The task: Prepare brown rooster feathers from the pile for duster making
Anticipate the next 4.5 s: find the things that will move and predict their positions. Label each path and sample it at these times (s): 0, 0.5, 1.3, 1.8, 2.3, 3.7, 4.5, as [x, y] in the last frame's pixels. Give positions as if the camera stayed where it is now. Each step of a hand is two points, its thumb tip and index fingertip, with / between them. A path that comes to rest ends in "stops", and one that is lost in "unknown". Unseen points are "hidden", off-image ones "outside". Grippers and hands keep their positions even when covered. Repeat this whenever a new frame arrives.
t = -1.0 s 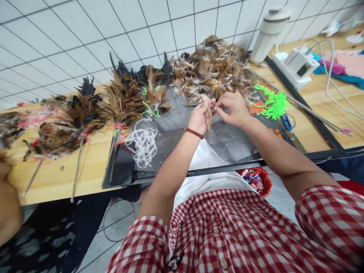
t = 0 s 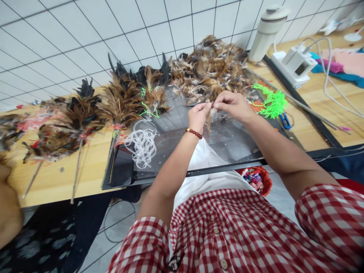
small bunch of brown feathers: [208, 118] [208, 122] [198, 114] [186, 111] [205, 116] [206, 121] [195, 112]
dark brown feather: hidden hidden hidden [202, 89] [209, 93] hidden hidden
left hand: [214, 100]/[211, 105] [220, 104]/[216, 111] [192, 94]/[196, 99] [176, 97]/[181, 98] [205, 102]/[207, 102] [216, 103]/[213, 107] [189, 98]/[192, 95]
right hand: [212, 106]/[216, 107] [212, 105]/[215, 105] [223, 101]/[221, 100] [196, 87]/[201, 89] [209, 100]/[210, 101] [212, 102]/[212, 105] [221, 96]/[224, 96]

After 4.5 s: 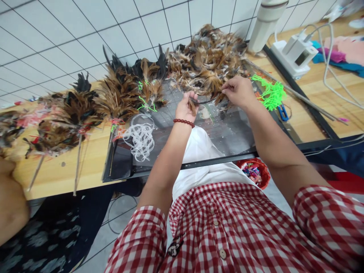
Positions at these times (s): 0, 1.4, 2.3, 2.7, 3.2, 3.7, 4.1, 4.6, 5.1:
small bunch of brown feathers: [192, 105] [206, 112] [209, 113] [204, 113] stops
brown feather with pale base: hidden hidden hidden [216, 84] [207, 93] [209, 99] [217, 108] [215, 111] [211, 113]
left hand: [186, 92]/[189, 88] [209, 92]/[209, 98] [217, 98]/[213, 105] [204, 93]/[205, 99] [202, 95]/[204, 95] [202, 94]/[204, 95] [202, 89]/[204, 97] [209, 92]/[208, 101] [207, 91]/[207, 97]
right hand: [218, 89]/[222, 89] [207, 92]/[210, 93] [206, 96]/[211, 100] [212, 81]/[219, 82] [208, 100]/[211, 104] [209, 89]/[210, 90] [214, 90]/[218, 95] [209, 95]/[213, 95] [211, 96]/[215, 97]

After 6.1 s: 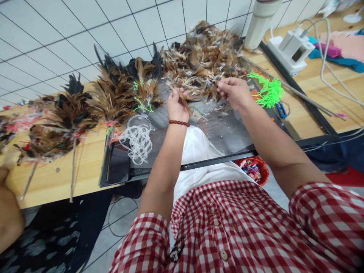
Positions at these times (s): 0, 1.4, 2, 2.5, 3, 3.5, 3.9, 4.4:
small bunch of brown feathers: [184, 102] [204, 108] [206, 111] [207, 115] [198, 111] [203, 108] [207, 106] hidden
brown rooster feather: hidden hidden hidden hidden [205, 69] [202, 89] [207, 87] [220, 82]
left hand: [171, 84]/[177, 84] [205, 89]/[205, 95] [211, 89]/[209, 98] [211, 93]/[211, 100] [193, 91]/[195, 97] unknown
right hand: [213, 84]/[217, 87] [202, 93]/[207, 95] [206, 85]/[209, 89] [203, 89]/[209, 95] [209, 74]/[208, 76] [204, 96]/[200, 91] [206, 83]/[206, 91] [212, 82]/[214, 83]

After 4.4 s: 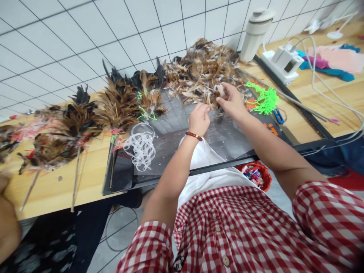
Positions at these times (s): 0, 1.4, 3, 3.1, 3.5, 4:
brown rooster feather: [220, 92] [218, 101] [211, 113] [212, 114] hidden hidden
left hand: [207, 108]/[210, 112] [211, 111]/[214, 114] [207, 99]/[206, 103] unknown
right hand: [212, 91]/[214, 92] [212, 92]/[217, 97] [204, 101]/[209, 111] [203, 102]/[209, 111] [202, 108]/[207, 110] [207, 112]/[199, 93]

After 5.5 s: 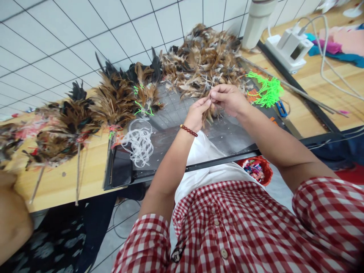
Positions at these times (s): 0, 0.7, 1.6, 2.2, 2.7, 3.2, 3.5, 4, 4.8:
small bunch of brown feathers: [209, 114] [206, 114] [208, 113] [207, 112] [209, 116] [198, 112] [198, 111] [205, 112] [205, 112]
left hand: [214, 94]/[212, 101] [208, 91]/[209, 99] [214, 97]/[211, 105] [211, 93]/[210, 100] [214, 93]/[212, 104] [191, 86]/[196, 93] [194, 89]/[198, 95] [206, 91]/[208, 95] [203, 93]/[205, 100]
right hand: [206, 91]/[210, 97] [210, 90]/[204, 94] [217, 80]/[219, 88] [205, 93]/[212, 97] [206, 93]/[208, 99] [224, 113]/[220, 114] [213, 104]/[217, 104] [201, 99]/[210, 103] [204, 95]/[212, 98]

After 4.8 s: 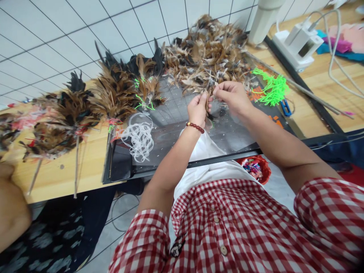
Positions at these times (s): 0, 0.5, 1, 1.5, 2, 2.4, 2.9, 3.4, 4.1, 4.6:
left hand: [207, 89]/[208, 96] [209, 87]/[210, 95] [210, 88]/[211, 96] [212, 87]/[213, 94] [217, 90]/[214, 101] [215, 93]/[212, 101] [212, 87]/[213, 96] [213, 86]/[214, 96] [218, 88]/[215, 100] [211, 88]/[212, 96]
right hand: [208, 91]/[215, 94] [208, 90]/[215, 91] [208, 90]/[214, 92] [210, 88]/[216, 92] [211, 89]/[215, 92] [212, 85]/[216, 88] [209, 92]/[212, 94] [214, 87]/[209, 89] [213, 87]/[213, 91] [215, 93]/[203, 86]

